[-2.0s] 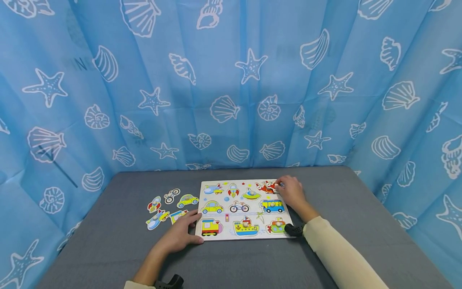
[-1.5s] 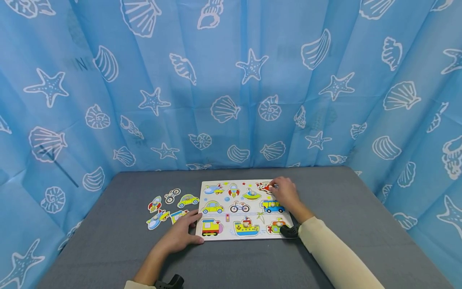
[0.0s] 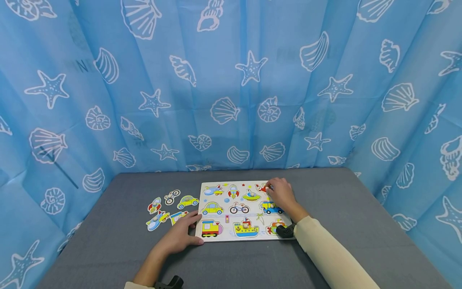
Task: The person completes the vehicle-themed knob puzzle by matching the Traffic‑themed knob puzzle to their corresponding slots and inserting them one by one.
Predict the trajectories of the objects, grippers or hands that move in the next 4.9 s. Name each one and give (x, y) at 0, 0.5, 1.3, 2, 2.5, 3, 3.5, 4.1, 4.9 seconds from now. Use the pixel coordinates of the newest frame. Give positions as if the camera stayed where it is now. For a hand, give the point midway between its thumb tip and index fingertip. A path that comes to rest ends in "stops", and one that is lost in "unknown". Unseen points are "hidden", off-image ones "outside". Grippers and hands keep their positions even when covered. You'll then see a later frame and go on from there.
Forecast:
right hand: (270, 189) (271, 188) (279, 190) (287, 201) (289, 203) stops

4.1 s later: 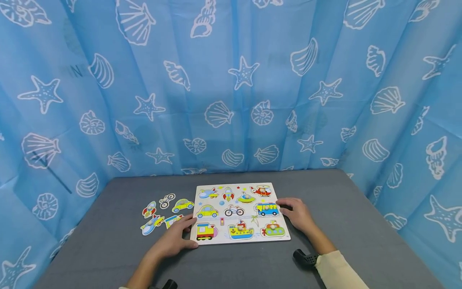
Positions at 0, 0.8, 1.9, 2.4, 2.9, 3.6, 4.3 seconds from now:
yellow and red train puzzle piece: (173, 219) (173, 219) (176, 223) (177, 223) (178, 222) (180, 222) (190, 227)
left hand: (204, 232) (200, 229) (179, 220) (180, 221) (180, 221) (182, 221) (193, 226)

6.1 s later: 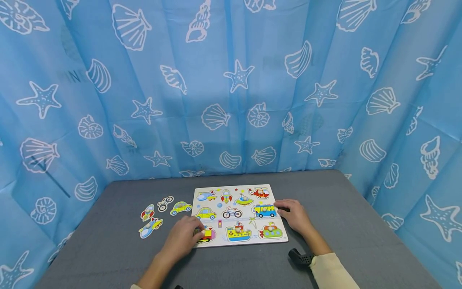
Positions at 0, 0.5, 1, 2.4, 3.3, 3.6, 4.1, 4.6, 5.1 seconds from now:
yellow car puzzle piece: (181, 208) (181, 208) (181, 208) (183, 207) (183, 206) (183, 206) (183, 206) (185, 206) (193, 210)
left hand: (209, 233) (209, 233) (203, 225) (187, 204) (185, 205) (185, 205) (185, 204) (188, 204) (197, 208)

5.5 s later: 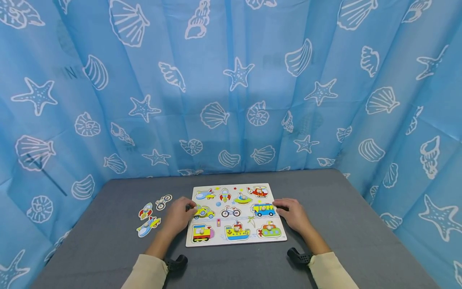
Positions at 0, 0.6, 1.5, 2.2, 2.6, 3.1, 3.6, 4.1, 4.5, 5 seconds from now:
left hand: (201, 208) (207, 211) (210, 211) (209, 210) (206, 206) (196, 202) (185, 200) (175, 200) (171, 200) (169, 201)

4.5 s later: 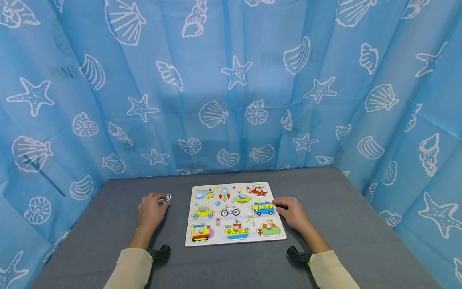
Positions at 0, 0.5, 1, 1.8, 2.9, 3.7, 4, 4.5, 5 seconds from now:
bicycle puzzle piece: (164, 200) (164, 200) (162, 200) (163, 201) (177, 199) (195, 203) (201, 205) (208, 207) (216, 209)
left hand: (171, 200) (169, 201) (165, 201) (165, 202) (179, 198) (200, 203) (204, 205) (212, 207) (220, 208)

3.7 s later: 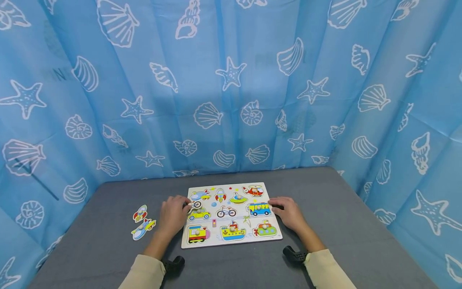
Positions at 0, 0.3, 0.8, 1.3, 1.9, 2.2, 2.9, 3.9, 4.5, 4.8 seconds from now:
bicycle puzzle piece: (191, 205) (196, 207) (204, 208) (212, 210) (220, 212) (222, 213) (225, 211) stops
left hand: (196, 205) (200, 206) (208, 208) (216, 209) (224, 211) (226, 211) (229, 210) (231, 209) (228, 210) (223, 209)

